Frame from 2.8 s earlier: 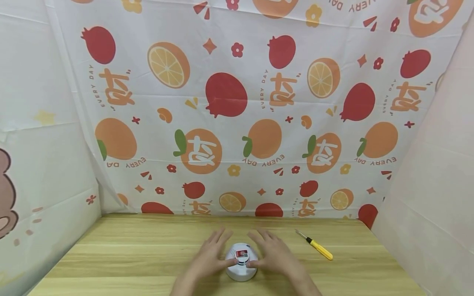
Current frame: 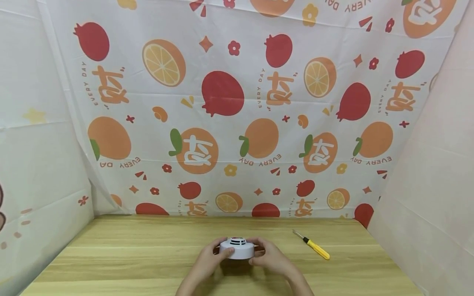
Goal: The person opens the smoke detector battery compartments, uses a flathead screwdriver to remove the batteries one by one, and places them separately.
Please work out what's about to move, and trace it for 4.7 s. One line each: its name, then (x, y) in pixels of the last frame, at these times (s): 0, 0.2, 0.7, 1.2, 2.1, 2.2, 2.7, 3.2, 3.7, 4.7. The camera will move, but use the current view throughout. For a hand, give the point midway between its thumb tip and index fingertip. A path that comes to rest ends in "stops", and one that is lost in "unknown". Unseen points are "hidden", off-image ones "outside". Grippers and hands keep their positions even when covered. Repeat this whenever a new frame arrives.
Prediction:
white round smoke detector: (237, 249) (237, 247) (237, 243) (238, 243) (240, 250) (240, 250) (241, 253) (242, 258) stops
white mounting plate: hidden hidden hidden (239, 247) (240, 250) (240, 250) (242, 251) (243, 254) stops
left hand: (218, 245) (216, 243) (217, 243) (215, 242) (217, 246) (217, 247) (218, 255) (219, 261) (218, 267) (216, 257)
right hand: (235, 252) (236, 248) (236, 242) (237, 240) (239, 247) (239, 247) (242, 251) (242, 258) (242, 259) (244, 252)

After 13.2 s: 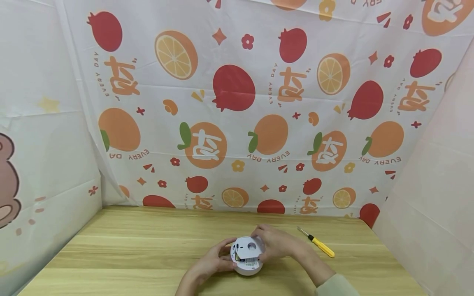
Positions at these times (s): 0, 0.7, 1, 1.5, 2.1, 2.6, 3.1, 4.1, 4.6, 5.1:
white mounting plate: (250, 247) (264, 237) (270, 233) (276, 232) (281, 234) stops
right hand: (242, 251) (256, 240) (262, 237) (268, 235) (272, 237) (273, 241) (274, 241) (290, 237) (307, 244) (310, 249)

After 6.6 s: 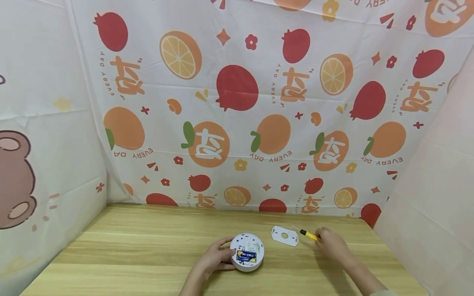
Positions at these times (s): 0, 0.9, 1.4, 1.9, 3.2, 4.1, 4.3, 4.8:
yellow-handled flathead screwdriver: (311, 236) (300, 238) (292, 239) (288, 243) (283, 251) (270, 241) (272, 241) (278, 245)
right hand: (304, 242) (293, 244) (286, 245) (282, 248) (279, 252) (267, 237) (272, 240) (274, 244)

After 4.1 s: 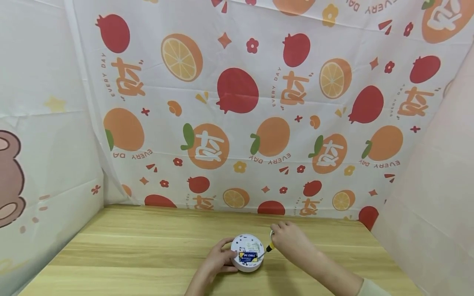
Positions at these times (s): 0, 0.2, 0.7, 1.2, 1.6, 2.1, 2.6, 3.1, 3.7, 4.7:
yellow-handled flathead screwdriver: (272, 245) (274, 245) (279, 248) (282, 252) (284, 256) (285, 258) (286, 257) (286, 255) (289, 251) (288, 249)
right hand: (268, 240) (272, 243) (274, 247) (277, 254) (277, 259) (278, 264) (279, 261) (279, 259) (281, 255) (281, 252)

